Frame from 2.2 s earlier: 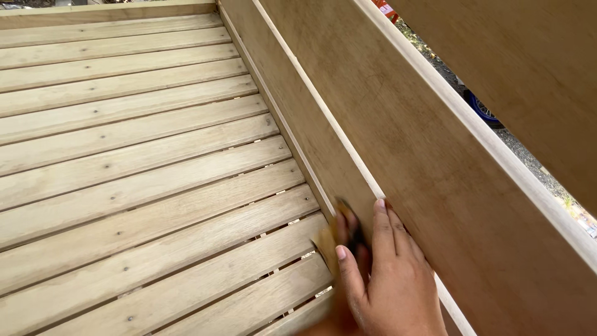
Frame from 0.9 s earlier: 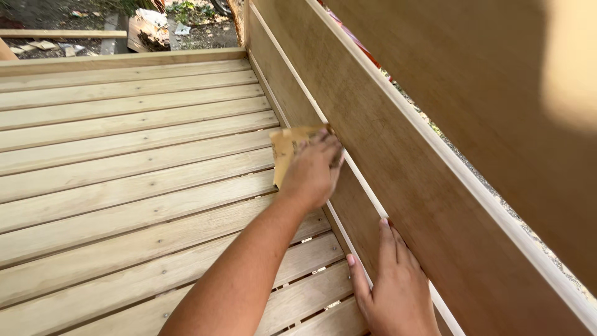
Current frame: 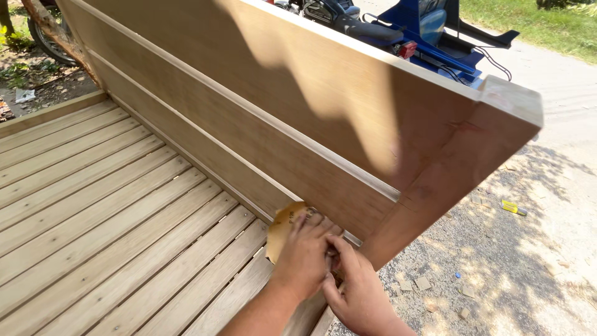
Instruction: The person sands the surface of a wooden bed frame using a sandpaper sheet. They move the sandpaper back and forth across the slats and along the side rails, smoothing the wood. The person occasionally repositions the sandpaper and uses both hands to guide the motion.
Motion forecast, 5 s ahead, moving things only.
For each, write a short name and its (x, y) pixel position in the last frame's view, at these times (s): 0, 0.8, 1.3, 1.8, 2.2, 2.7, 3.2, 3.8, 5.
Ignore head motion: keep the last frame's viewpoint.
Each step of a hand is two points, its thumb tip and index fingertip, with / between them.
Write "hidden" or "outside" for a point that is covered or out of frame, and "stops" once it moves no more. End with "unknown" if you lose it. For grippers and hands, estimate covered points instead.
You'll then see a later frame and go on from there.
tan sandpaper sheet with dark grit side: (289, 230) (277, 241) (373, 133) (335, 130) (312, 174) (283, 246) outside (120, 300) outside
left hand: (324, 251)/(331, 225) (292, 243)/(287, 218) (422, 162)/(403, 120) (378, 144)/(360, 110) (336, 165)/(318, 141) (320, 268)/(323, 237) outside (158, 310)/(157, 282) outside
right hand: (328, 275)/(332, 239) (405, 237)/(398, 222) (416, 208)/(379, 204) (423, 209)/(383, 212) (405, 213)/(373, 223) (356, 244)/(347, 230) (200, 319)/(212, 281) (184, 309)/(190, 275) (176, 283)/(166, 258)

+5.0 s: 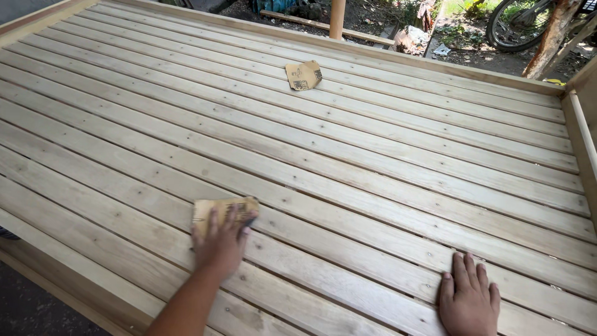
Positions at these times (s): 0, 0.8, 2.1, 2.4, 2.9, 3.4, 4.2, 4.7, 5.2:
tan sandpaper sheet with dark grit side: (224, 218) (219, 232) (284, 293) outside outside outside outside (178, 250) (431, 321)
left hand: (256, 232)/(261, 211) (252, 250)/(257, 225) (275, 333)/(297, 333) outside outside unknown
right hand: (446, 272)/(460, 249) (438, 277)/(452, 253) outside outside outside outside outside (364, 322)/(376, 295) outside/(467, 317)

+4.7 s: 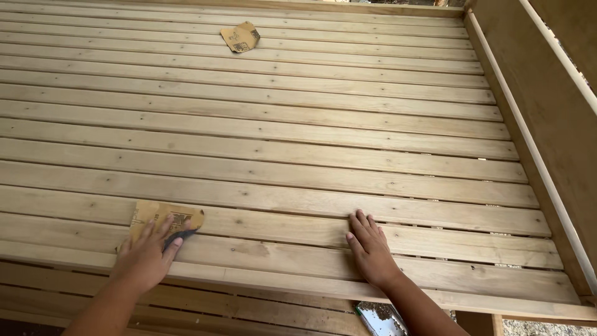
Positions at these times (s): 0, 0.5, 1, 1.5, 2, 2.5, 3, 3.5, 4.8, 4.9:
tan sandpaper sheet with dark grit side: (165, 224) (399, 214) (213, 180) (381, 170) (230, 133) (319, 135) (302, 140) (268, 159) (392, 266) (436, 266)
left hand: (193, 239)/(189, 215) (414, 257)/(425, 223) (242, 185)/(226, 166) (397, 193)/(406, 173) (264, 135)/(258, 116) (342, 143)/(346, 131) (325, 146)/(323, 130) (290, 173)/(294, 156) (420, 282)/(409, 282) (468, 283)/(451, 287)
right hand: (349, 233)/(354, 212) (420, 223)/(425, 206) (402, 203)/(414, 186) (424, 167)/(423, 160) (385, 168)/(405, 151) (397, 177)/(416, 161) (392, 170)/(409, 159) (395, 174)/(399, 161) outside/(521, 321) outside

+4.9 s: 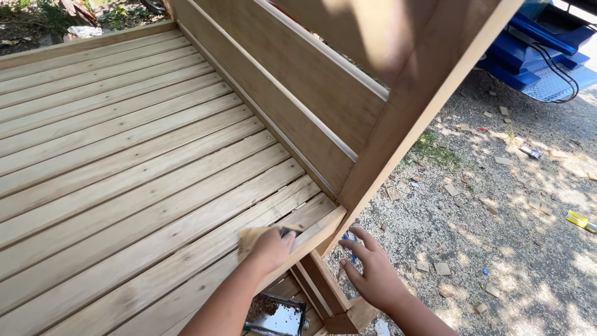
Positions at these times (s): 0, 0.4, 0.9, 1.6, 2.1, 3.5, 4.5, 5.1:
tan sandpaper sheet with dark grit side: (267, 241) (274, 227) (276, 228) (216, 272) (216, 278) (298, 219) (189, 295) outside
left hand: (292, 236)/(286, 247) (301, 221)/(292, 231) (307, 218)/(302, 224) (242, 262)/(240, 271) (239, 268)/(237, 281) (329, 208)/(325, 220) (211, 305)/(202, 307) outside
right hand: (341, 262)/(340, 243) (361, 275)/(360, 259) (348, 279)/(346, 264) (292, 268)/(295, 232) (261, 290)/(288, 234) (344, 283)/(363, 233) (272, 291)/(253, 248) (271, 276)/(257, 244)

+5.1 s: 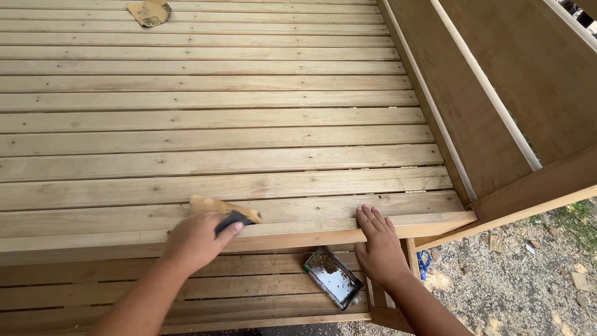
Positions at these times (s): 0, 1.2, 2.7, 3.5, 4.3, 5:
tan sandpaper sheet with dark grit side: (224, 215) (189, 218) (225, 217) (125, 226) outside outside
left hand: (246, 224)/(230, 234) (198, 231)/(178, 248) (250, 220)/(237, 238) (136, 233)/(125, 247) (25, 240)/(16, 257) (14, 248)/(6, 261)
right hand: (359, 239)/(360, 206) (288, 189)/(307, 177) (253, 166)/(262, 156) (168, 178)/(182, 159) (149, 180)/(161, 154) (124, 176)/(137, 146)

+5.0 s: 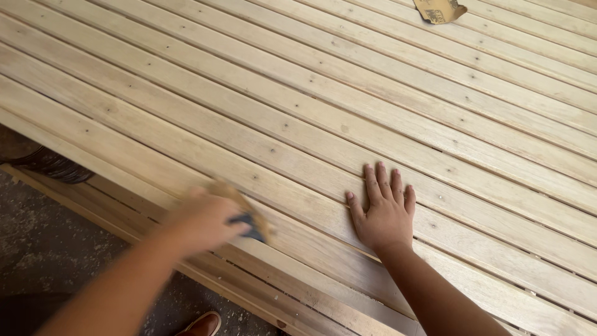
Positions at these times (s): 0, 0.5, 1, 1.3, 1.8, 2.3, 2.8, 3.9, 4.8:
tan sandpaper sheet with dark grit side: (233, 211) (219, 202) (293, 239) (345, 267) (323, 255) (275, 232) (109, 148) (100, 145) (309, 245)
left hand: (246, 231)/(232, 237) (235, 217)/(215, 234) (316, 261)/(303, 274) (362, 283)/(344, 294) (351, 276)/(335, 288) (305, 243)/(270, 267) (134, 148)/(114, 174) (117, 164)/(99, 175) (341, 273)/(324, 276)
right hand: (349, 194)/(370, 164) (347, 193)/(368, 163) (356, 214)/(356, 177) (359, 219)/(357, 181) (359, 217)/(357, 180) (320, 185)/(333, 152) (236, 161)/(260, 129) (210, 144)/(233, 111) (295, 169)/(289, 158)

